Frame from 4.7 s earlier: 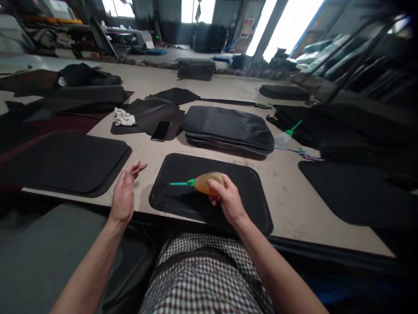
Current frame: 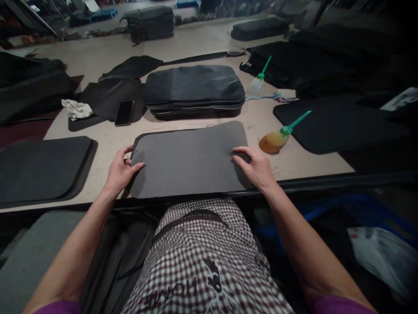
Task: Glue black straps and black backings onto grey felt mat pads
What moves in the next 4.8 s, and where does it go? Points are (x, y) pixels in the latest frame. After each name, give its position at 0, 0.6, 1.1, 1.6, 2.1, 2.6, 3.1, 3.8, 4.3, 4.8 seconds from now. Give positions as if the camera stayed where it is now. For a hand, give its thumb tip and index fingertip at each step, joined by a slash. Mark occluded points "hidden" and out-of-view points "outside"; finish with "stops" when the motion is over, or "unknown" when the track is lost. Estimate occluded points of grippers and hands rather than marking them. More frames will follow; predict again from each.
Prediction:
left hand: (143, 163)/(133, 147) (136, 159)/(131, 149) (137, 159)/(132, 149) (133, 157)/(128, 146) (135, 159)/(132, 150) (135, 160)/(133, 151) (133, 159)/(127, 146) (135, 162)/(131, 151) (149, 150)/(145, 140) (134, 136)/(131, 128)
right hand: (236, 157)/(235, 147) (234, 154)/(234, 144) (232, 153)/(233, 143) (232, 151)/(233, 141) (227, 158)/(227, 149) (226, 158)/(228, 147) (222, 169)/(215, 165) (223, 169)/(215, 165) (227, 170)/(215, 165) (229, 171)/(215, 165)

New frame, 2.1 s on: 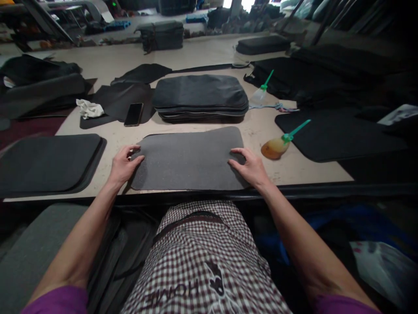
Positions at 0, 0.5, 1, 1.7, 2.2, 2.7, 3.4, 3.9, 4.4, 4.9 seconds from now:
left hand: (143, 157)/(140, 148) (143, 158)/(141, 149) (141, 156)/(136, 144) (142, 160)/(139, 150) (157, 149)/(154, 140) (143, 135)/(141, 128) (174, 164)/(172, 146) (158, 149)/(150, 136) (170, 162)/(167, 147) (170, 162)/(167, 148)
right hand: (231, 160)/(231, 152) (230, 161)/(232, 151) (225, 171)/(219, 167) (226, 171)/(218, 167) (230, 172)/(219, 167) (232, 173)/(219, 167) (231, 173)/(219, 167) (231, 172)/(219, 166) (232, 167)/(227, 167) (224, 187)/(223, 169)

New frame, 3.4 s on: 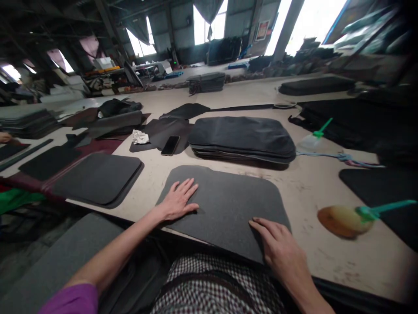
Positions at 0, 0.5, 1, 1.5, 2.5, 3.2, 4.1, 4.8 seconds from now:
left hand: (198, 204)/(199, 184) (185, 184)/(181, 169) (194, 200)/(194, 182) stops
right hand: (270, 238)/(252, 223) (269, 237)/(252, 223) (271, 231)/(264, 230) (258, 260)/(258, 231) (205, 188)/(209, 172) (224, 185)/(229, 173) (227, 172)/(228, 174) (230, 172)/(230, 174)

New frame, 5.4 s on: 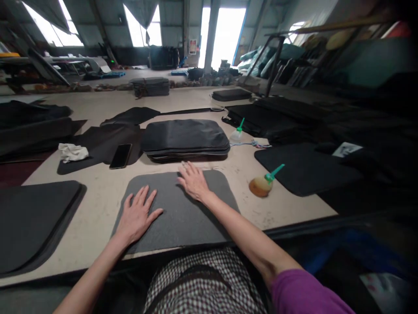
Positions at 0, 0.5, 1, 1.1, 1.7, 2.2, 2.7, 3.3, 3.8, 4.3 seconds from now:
left hand: (160, 209)/(156, 192) (159, 210)/(155, 191) (137, 200)/(133, 189) (135, 199)/(126, 183) (118, 236)/(125, 211) outside (200, 236)/(201, 216) (236, 268)/(235, 244) (225, 270)/(216, 231) (193, 248)/(175, 209)
right hand: (182, 178)/(181, 170) (183, 187)/(188, 172) (188, 206)/(189, 188) (188, 207)/(188, 188) (188, 206)/(189, 188) (205, 203)/(197, 196) (223, 226)/(206, 212) (252, 220)/(232, 239) (275, 201)/(282, 193) (261, 188)/(272, 179)

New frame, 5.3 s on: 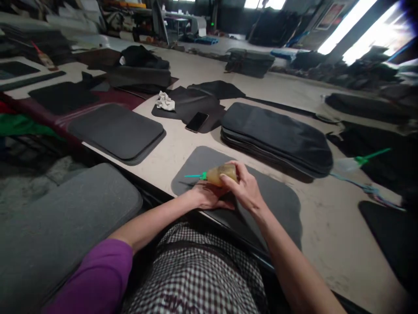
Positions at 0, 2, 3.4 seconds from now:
amber glue bottle with green nozzle: (221, 175) (207, 174) (227, 149)
left hand: (233, 209)/(233, 183) (232, 202)/(229, 182) (231, 194)/(227, 174)
right hand: (221, 176)/(226, 167) (204, 173)/(210, 165) (221, 148)/(230, 142)

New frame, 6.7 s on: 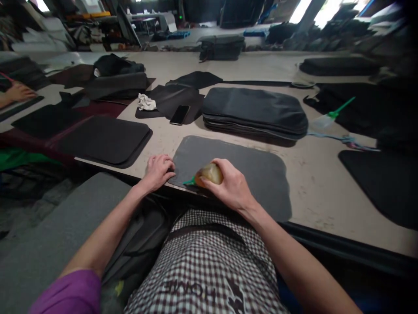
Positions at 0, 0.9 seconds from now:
amber glue bottle with green nozzle: (209, 175) (364, 236)
right hand: (204, 177)/(209, 167) (362, 237)/(366, 223)

